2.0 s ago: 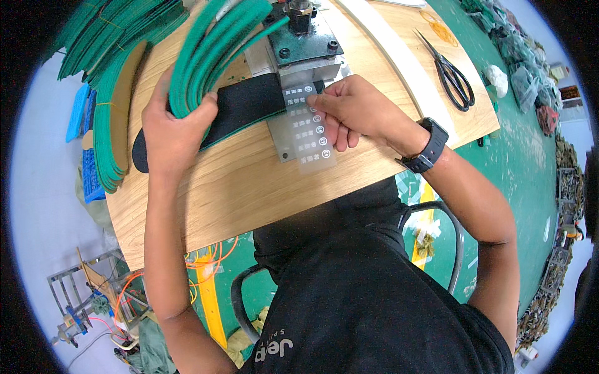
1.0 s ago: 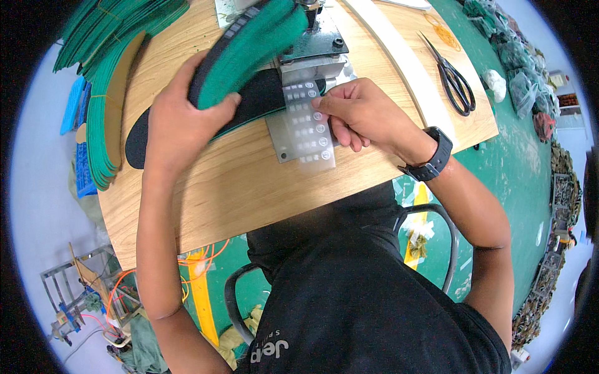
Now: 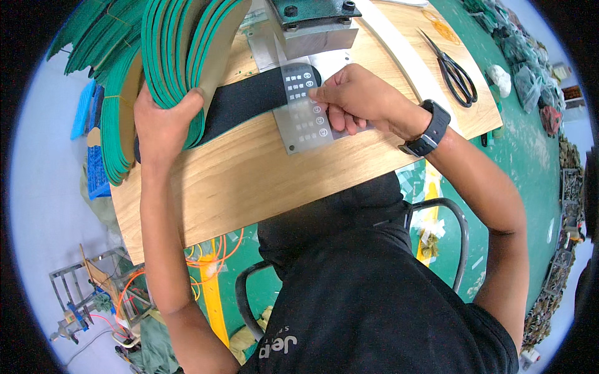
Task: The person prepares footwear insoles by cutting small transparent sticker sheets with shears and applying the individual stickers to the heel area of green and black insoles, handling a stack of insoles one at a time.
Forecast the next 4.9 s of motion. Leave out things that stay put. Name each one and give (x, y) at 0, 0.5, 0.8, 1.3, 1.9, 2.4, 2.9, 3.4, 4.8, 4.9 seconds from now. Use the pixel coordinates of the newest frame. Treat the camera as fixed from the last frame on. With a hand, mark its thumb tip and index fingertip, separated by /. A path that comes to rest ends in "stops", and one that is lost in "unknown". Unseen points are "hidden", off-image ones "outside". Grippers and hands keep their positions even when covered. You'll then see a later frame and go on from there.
stack of green and black insoles: (201, 89) (203, 98) (205, 89) (218, 92) (234, 91) (230, 95) (228, 87) (219, 166) (458, 49) (458, 49)
stack of green and black insoles: (119, 112) (119, 112) (119, 112) (119, 112) (119, 112) (119, 112) (119, 112) (119, 112) (76, 147) (100, 117)
transparent sticker sheet: (306, 105) (304, 104) (307, 112) (311, 103) (321, 110) (372, 96) (368, 77) stops
yellow rubber band: (112, 96) (112, 96) (112, 96) (112, 96) (112, 96) (112, 96) (112, 96) (112, 96) (93, 163) (190, 206)
left hand: (194, 90)/(183, 76) (197, 92)/(187, 79) (201, 91)/(191, 75) (217, 91)/(205, 72) (234, 92)/(217, 61) (246, 119)/(208, 66) (219, 143)/(186, 113) (191, 224)/(140, 180) (63, 178)/(79, 144) (106, 196)/(135, 141)
right hand: (312, 92)/(326, 112) (311, 92)/(325, 111) (311, 94)/(324, 114) (324, 98)/(335, 117) (329, 99)/(335, 118) (370, 73)/(385, 92) (243, 199)/(217, 166) (249, 184)/(232, 146) (340, 126)/(334, 102) (267, 218)/(226, 174)

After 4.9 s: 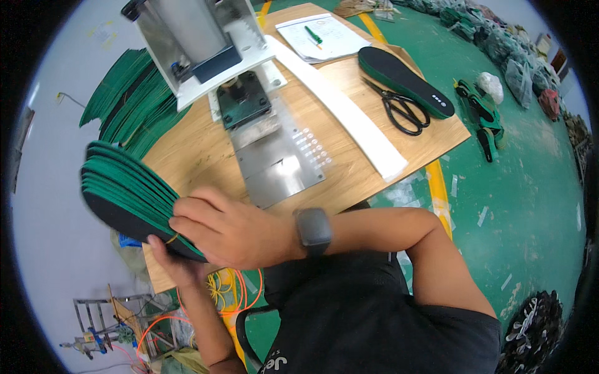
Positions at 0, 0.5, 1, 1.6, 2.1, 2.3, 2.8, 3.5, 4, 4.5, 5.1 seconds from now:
stack of green and black insoles: (136, 201) (185, 229) (153, 253) (234, 217) (228, 226) (233, 220) (237, 225) (244, 227) (244, 227) (235, 203) (225, 176)
yellow rubber band: (172, 238) (203, 293) (230, 249) (297, 172) (283, 181) (299, 173) (300, 177) (307, 167) (329, 186) (309, 154) (295, 125)
left hand: (137, 240)/(155, 210) (172, 262)/(172, 236) (149, 293)/(145, 241) (208, 250)/(180, 219) (211, 252)/(184, 223) (209, 252)/(181, 230) (208, 256)/(182, 230) (183, 240)/(178, 221) (208, 271)/(178, 228) (210, 250)/(167, 209) (201, 216)/(170, 175)
right hand: (209, 248)/(183, 225) (268, 322)/(268, 315) (212, 289)/(194, 238) (286, 223)/(264, 176) (278, 226)/(257, 193) (282, 219)/(271, 183) (288, 216)/(268, 179) (287, 192)/(281, 168) (307, 220)/(299, 175) (289, 190)/(285, 158) (273, 156)/(278, 126)

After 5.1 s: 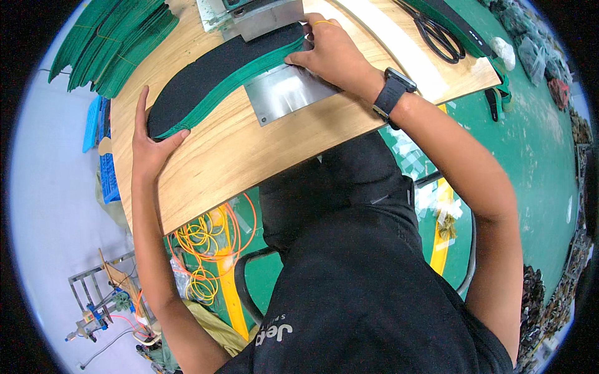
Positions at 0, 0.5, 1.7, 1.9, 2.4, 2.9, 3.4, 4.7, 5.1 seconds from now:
transparent sticker sheet: hidden hidden (319, 106) (309, 117) (342, 137) (342, 138) (355, 132) (288, 76) (284, 62)
black shears: (434, 34) (434, 34) (448, 100) (414, 155) (401, 167) (450, 153) (430, 32) stops
yellow rubber band: (323, 22) (376, 46) (473, 114) (434, 153) (423, 160) (476, 155) hidden (327, 59) (323, 47)
left hand: (190, 134)/(152, 88) (164, 150)/(148, 136) (306, 100)/(305, 79) (304, 105)/(275, 65) (340, 130)/(308, 76) (332, 144)/(304, 77) (344, 134)/(323, 74) (227, 68)/(205, 37) (250, 82)/(225, 49)
right hand: (290, 56)/(300, 22) (348, 60)/(355, 50) (449, 144)/(439, 84) (428, 207)/(396, 141) (413, 215)/(384, 151) (438, 170)/(441, 130) (437, 66)/(445, 21) (297, 66)/(300, 87) (293, 54)/(294, 72)

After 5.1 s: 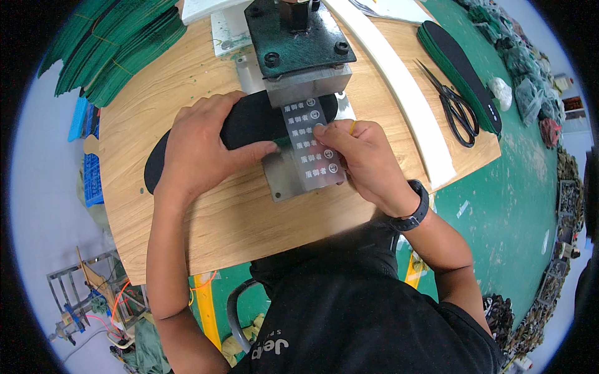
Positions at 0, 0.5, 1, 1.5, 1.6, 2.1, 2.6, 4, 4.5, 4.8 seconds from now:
stack of green and black insoles: (241, 126) (240, 128) (237, 128) (229, 127) (232, 126) (239, 130) (235, 130) (236, 123) stops
transparent sticker sheet: (312, 142) (311, 146) (308, 142) (311, 130) (312, 132) (311, 136) (339, 184) (306, 114) (306, 124) (304, 122)
yellow rubber band: (353, 127) (351, 125) (358, 136) (357, 128) (357, 129) (355, 130) (384, 175) hidden (355, 124) (353, 124)
left hand: (266, 148)/(240, 97) (258, 149)/(241, 95) (241, 136)/(237, 108) (205, 128)/(202, 130) (207, 127)/(205, 127) (229, 134)/(226, 109) (219, 127)/(221, 104) (251, 149)/(237, 103) (255, 145)/(235, 106) (256, 144)/(235, 106)
right hand: (319, 128)/(316, 149) (318, 123)/(313, 148) (323, 142)/(322, 163) (328, 135)/(330, 157) (326, 134)/(329, 156) (322, 130)/(325, 155) (351, 178)/(348, 199) (333, 114)/(323, 150) (322, 126)/(321, 149) (321, 126)/(321, 149)

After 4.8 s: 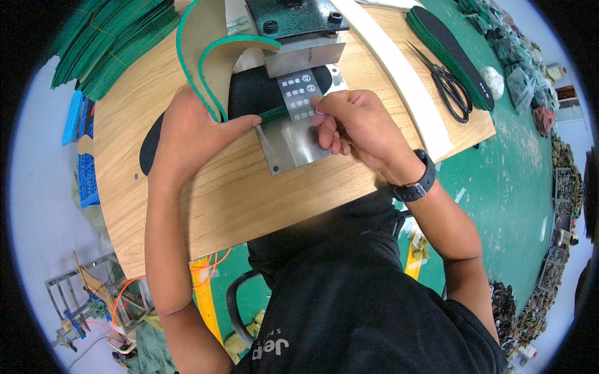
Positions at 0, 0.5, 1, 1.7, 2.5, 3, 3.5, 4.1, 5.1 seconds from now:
stack of green and black insoles: (232, 101) (237, 102) (220, 108) (222, 110) (220, 110) (221, 109) (233, 102) (233, 101) (208, 112)
transparent sticker sheet: (300, 96) (303, 101) (315, 104) (300, 99) (319, 96) (296, 89) (294, 87) (291, 84) (286, 86)
yellow rubber band: (349, 96) (350, 98) (367, 104) (347, 93) (345, 90) (344, 89) (363, 89) (361, 82) (331, 102)
left hand: (253, 119)/(231, 84) (253, 118)/(231, 86) (197, 93)/(200, 79) (198, 96)/(202, 89) (213, 92)/(213, 80) (200, 88)/(201, 86) (241, 102)/(226, 72) (240, 119)/(226, 67) (185, 93)/(185, 79)
right hand: (317, 99)/(318, 122) (317, 99)/(316, 122) (334, 108)/(334, 129) (316, 95)/(318, 117) (338, 101)/(336, 121) (309, 95)/(313, 113) (322, 92)/(326, 106) (317, 90)/(320, 86) (301, 122)/(300, 92)

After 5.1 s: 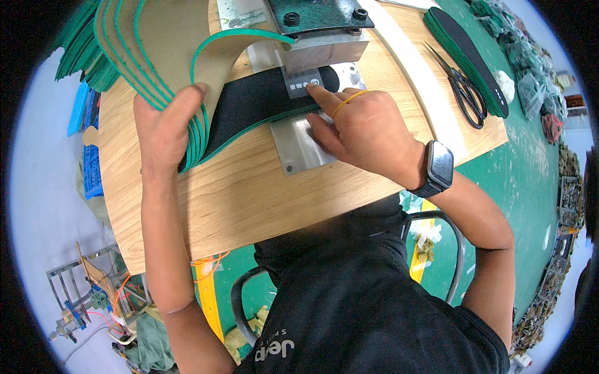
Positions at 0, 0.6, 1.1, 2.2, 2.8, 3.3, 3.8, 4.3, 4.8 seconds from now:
stack of green and black insoles: (220, 108) (221, 111) (217, 106) (231, 97) stops
black shears: (462, 89) (462, 89) (462, 89) (462, 89) (462, 89) (462, 89) (453, 85) (456, 168) (346, 244)
long transparent sticker strip: hidden hidden hidden hidden (400, 49) (373, 211) (354, 185) (389, 213) (337, 196)
yellow rubber band: (348, 101) (350, 106) (352, 107) hidden hidden (400, 253) (399, 247) (398, 241) (397, 234)
left hand: (196, 87)/(196, 72) (198, 84)/(198, 75) (189, 77)/(191, 70) (115, 101)/(86, 60) (300, 149)/(313, 133) (355, 137)/(348, 87) (335, 175)/(328, 148) (378, 218)/(352, 185) (339, 195)/(343, 186)
right hand: (317, 120)/(317, 89) (321, 123)/(320, 91) (323, 133)/(317, 106) (377, 6)/(389, 10) (381, 3)/(394, 4) (384, 269)/(392, 256) (466, 105)/(469, 96) (410, 214)/(420, 198) (358, 260)/(369, 232)

